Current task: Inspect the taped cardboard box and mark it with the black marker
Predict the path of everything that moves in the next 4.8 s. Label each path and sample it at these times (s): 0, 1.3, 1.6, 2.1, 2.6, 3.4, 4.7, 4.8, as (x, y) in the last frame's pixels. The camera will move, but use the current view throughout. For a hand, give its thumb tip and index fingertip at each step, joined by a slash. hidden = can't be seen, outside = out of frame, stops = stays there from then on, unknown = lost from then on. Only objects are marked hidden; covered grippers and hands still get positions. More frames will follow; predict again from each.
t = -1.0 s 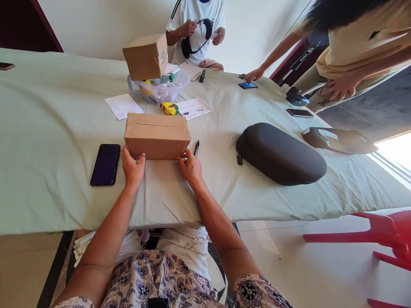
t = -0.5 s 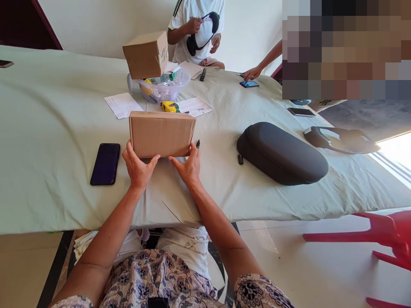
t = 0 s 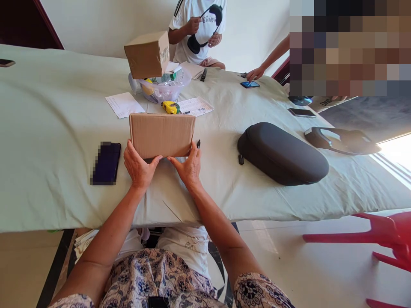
left hand: (160, 156)/(128, 141) (157, 153)/(128, 137) (157, 153)/(128, 137) (156, 152)/(136, 136) (162, 156)/(143, 136) (155, 151)/(147, 144) (158, 153)/(151, 147) (157, 152)/(150, 147)
right hand: (167, 156)/(190, 141) (191, 151)/(188, 144) (185, 153)/(183, 146) (171, 161)/(169, 154) (162, 164)/(160, 159) (156, 163)/(162, 164) (187, 142)/(186, 149) (185, 142)/(185, 148)

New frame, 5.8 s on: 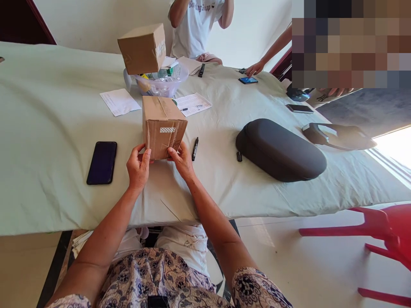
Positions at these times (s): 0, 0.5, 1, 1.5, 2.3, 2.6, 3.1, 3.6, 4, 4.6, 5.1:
taped brown cardboard box: (163, 128) (162, 128) (161, 128) (151, 129) (159, 129) (163, 128) (160, 128) (152, 128) (148, 127) (148, 125) (155, 125)
black marker: (195, 149) (195, 149) (195, 149) (195, 149) (195, 149) (195, 149) (195, 149) (195, 149) (195, 147) (190, 137) (185, 156)
left hand: (149, 149)/(146, 145) (148, 148)/(146, 146) (161, 154)/(142, 147) (159, 153)/(135, 145) (159, 156)/(139, 146) (160, 159)/(143, 144) (158, 159)/(141, 145) (156, 155)/(138, 144) (155, 151)/(136, 140) (149, 148)/(137, 139) (144, 148)/(141, 139)
right hand: (168, 147)/(170, 138) (169, 147)/(169, 141) (161, 152)/(169, 146) (164, 153)/(165, 143) (164, 150)/(168, 149) (169, 147)/(170, 148) (165, 150)/(168, 148) (161, 153)/(166, 143) (190, 151)/(193, 144) (194, 145)/(188, 135) (184, 158)/(183, 154)

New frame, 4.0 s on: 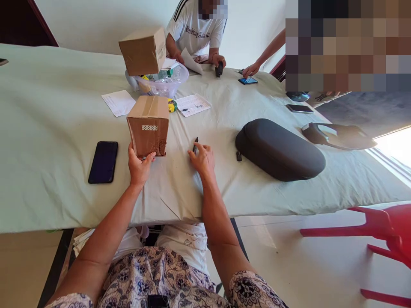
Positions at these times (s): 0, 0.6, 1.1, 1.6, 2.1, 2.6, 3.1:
black marker: (195, 146) (190, 137) (184, 155) (176, 159) (183, 153) (206, 140) (190, 144)
left hand: (155, 151)/(137, 140) (149, 147)/(138, 139) (145, 148)/(142, 139) (145, 147)/(141, 138) (145, 147)/(141, 139) (142, 147)/(138, 140) (145, 147)/(143, 145)
right hand: (190, 151)/(193, 143) (193, 144)/(188, 135) (184, 157)/(183, 153) (174, 158)/(172, 161) (180, 159)/(178, 155) (204, 144)/(203, 139) (186, 153)/(186, 147)

